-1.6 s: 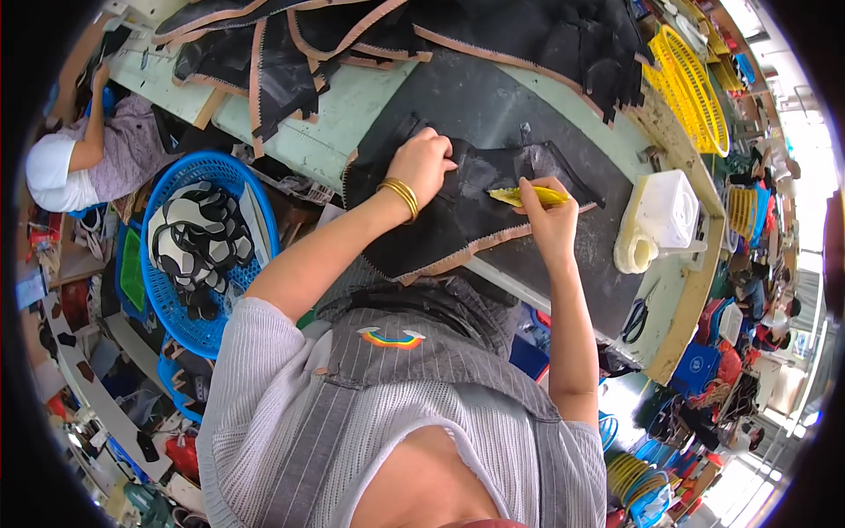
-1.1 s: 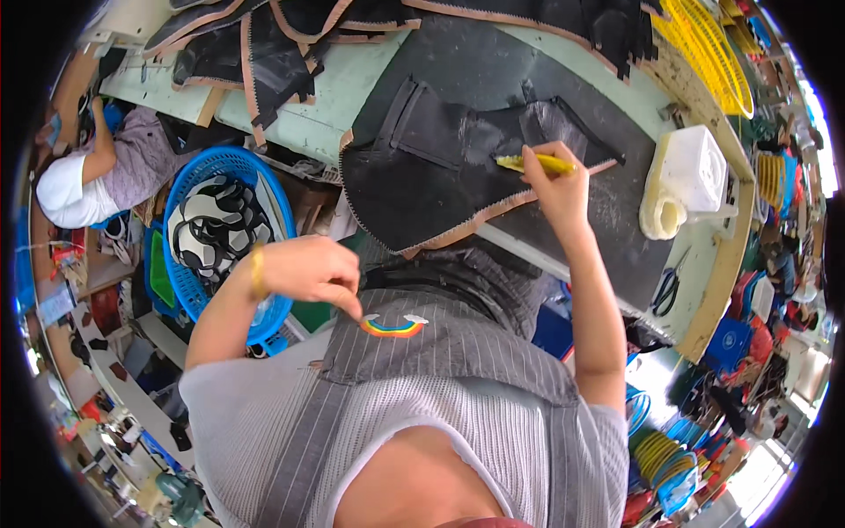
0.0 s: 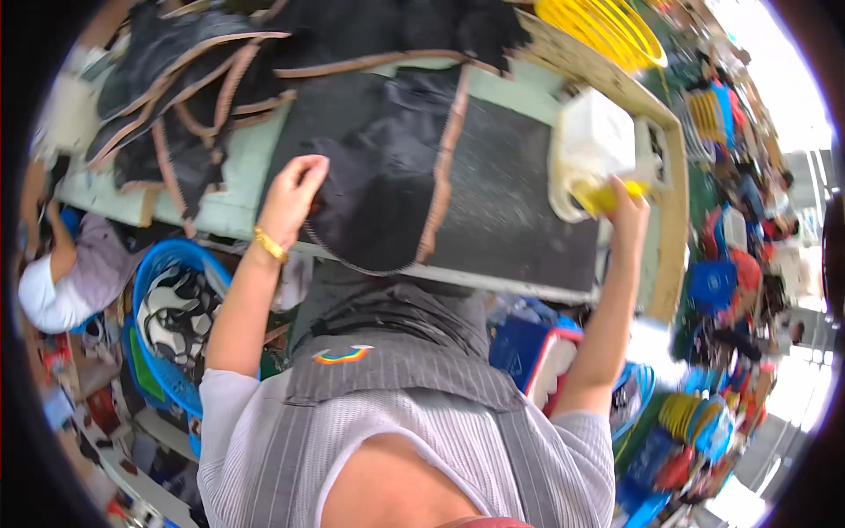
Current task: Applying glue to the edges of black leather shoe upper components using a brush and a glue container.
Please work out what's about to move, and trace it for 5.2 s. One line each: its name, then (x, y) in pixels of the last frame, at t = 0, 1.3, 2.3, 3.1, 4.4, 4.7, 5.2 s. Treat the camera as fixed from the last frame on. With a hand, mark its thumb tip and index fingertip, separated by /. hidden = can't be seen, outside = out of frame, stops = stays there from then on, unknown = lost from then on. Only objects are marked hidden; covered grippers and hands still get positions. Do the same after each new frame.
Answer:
yellow glue brush: (607, 195) (366, 181) (598, 186) (436, 169) (576, 209) (627, 219) (594, 225)
black leather shoe upper with tan trim: (383, 165) (408, 156) (388, 150) (411, 149) (160, 48) stops
black leather shoe upper with tan trim: (383, 29) (383, 29) (383, 29) (383, 29) (382, 21) (416, 100) (398, 210)
left hand: (323, 168)/(323, 157) (338, 155)/(348, 141) (299, 152)/(311, 139) (322, 119)/(329, 109) (299, 69)/(297, 70) (327, 129)/(342, 103) (445, 215)/(453, 171)
right hand: (605, 177)/(601, 185) (353, 181)/(363, 182) (607, 177)/(605, 182) (428, 158)/(433, 162) (588, 197)/(582, 202) (637, 206)/(630, 211) (602, 204)/(598, 205)

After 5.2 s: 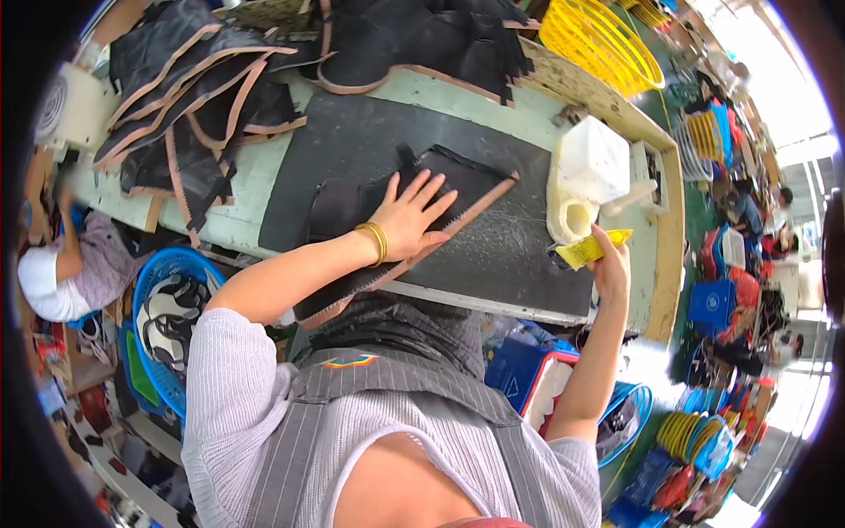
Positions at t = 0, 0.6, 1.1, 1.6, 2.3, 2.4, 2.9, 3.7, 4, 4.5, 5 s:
yellow glue brush: (590, 247) (462, 149) (476, 178) (473, 135) (440, 198) (427, 213) (425, 250) (528, 160) (420, 146) (388, 155) (358, 188)
black leather shoe upper with tan trim: (396, 231) (389, 244) (386, 247) (397, 229) (381, 225) (364, 233) (383, 227) (410, 193) (415, 214) (411, 203) (412, 204)
left hand: (442, 237)/(450, 194) (412, 200)/(411, 182) (405, 189)/(392, 155) (407, 155)/(408, 152) (371, 248)/(365, 216) (346, 285)/(344, 252) (356, 287)/(351, 253) (341, 184)/(351, 185) (344, 215)/(355, 208) (344, 228)/(353, 209) (342, 226)/(352, 194)
right hand: (597, 226)/(594, 227) (455, 129)/(460, 148) (459, 169)/(472, 177) (468, 128)/(473, 132) (424, 190)/(433, 195) (414, 202)/(422, 209) (417, 236)/(423, 243) (539, 139)/(529, 143) (409, 130)/(416, 139) (376, 138)/(381, 148) (344, 182)/(354, 187)

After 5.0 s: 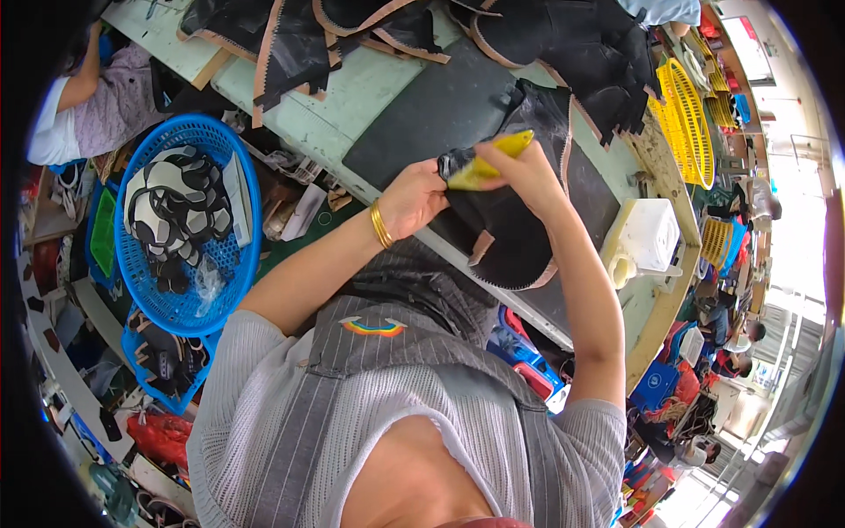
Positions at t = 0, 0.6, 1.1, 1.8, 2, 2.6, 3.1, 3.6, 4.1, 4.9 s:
yellow glue brush: (486, 161) (503, 241) (636, 276) (490, 195) (513, 207) (588, 165) (617, 253) (605, 285) (634, 300) (632, 291)
black leather shoe upper with tan trim: (515, 198) (516, 183) (522, 172) (513, 172) (511, 180) (516, 164) (539, 4) outside stops
black leather shoe upper with tan trim: (561, 40) (561, 40) (561, 40) (561, 40) (561, 40) (561, 40) (561, 40) (561, 40) (561, 40) (579, 125)
left hand: (448, 185)/(474, 162) (519, 129)/(536, 122) (480, 185)/(477, 151) (473, 117)/(467, 127) (475, 119)/(468, 130) (468, 127)/(461, 131) outside unknown
right hand: (480, 149)/(479, 156) (490, 248)/(493, 242) (644, 272)/(638, 275) (481, 193)/(486, 195) (506, 220)/(511, 221) (588, 155)/(583, 156) (629, 246)/(623, 237) (615, 276)/(609, 272) (642, 295)/(636, 287) (645, 282)/(637, 283)

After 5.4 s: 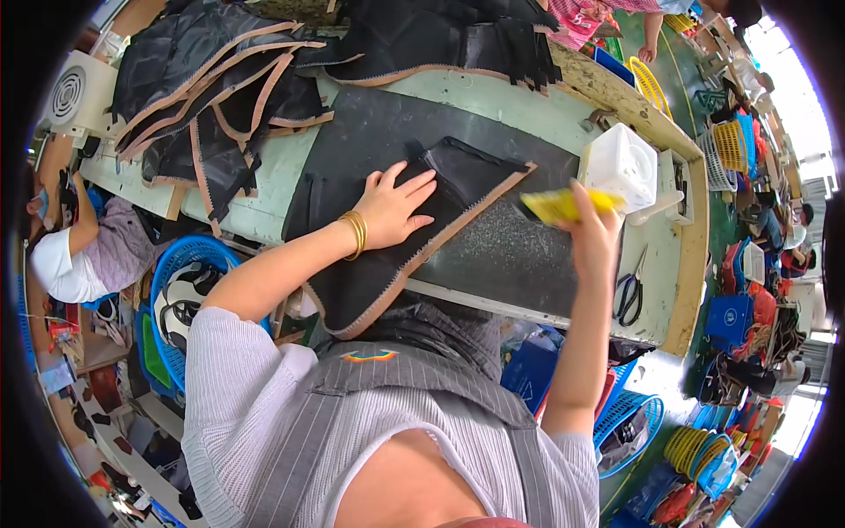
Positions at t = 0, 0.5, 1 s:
yellow glue brush: (570, 205) (488, 136) (456, 132)
left hand: (426, 218)/(431, 185) (421, 180)/(411, 163) (422, 177)/(407, 155)
right hand: (579, 184)/(572, 185) (476, 118)/(483, 133) (441, 125)/(453, 136)

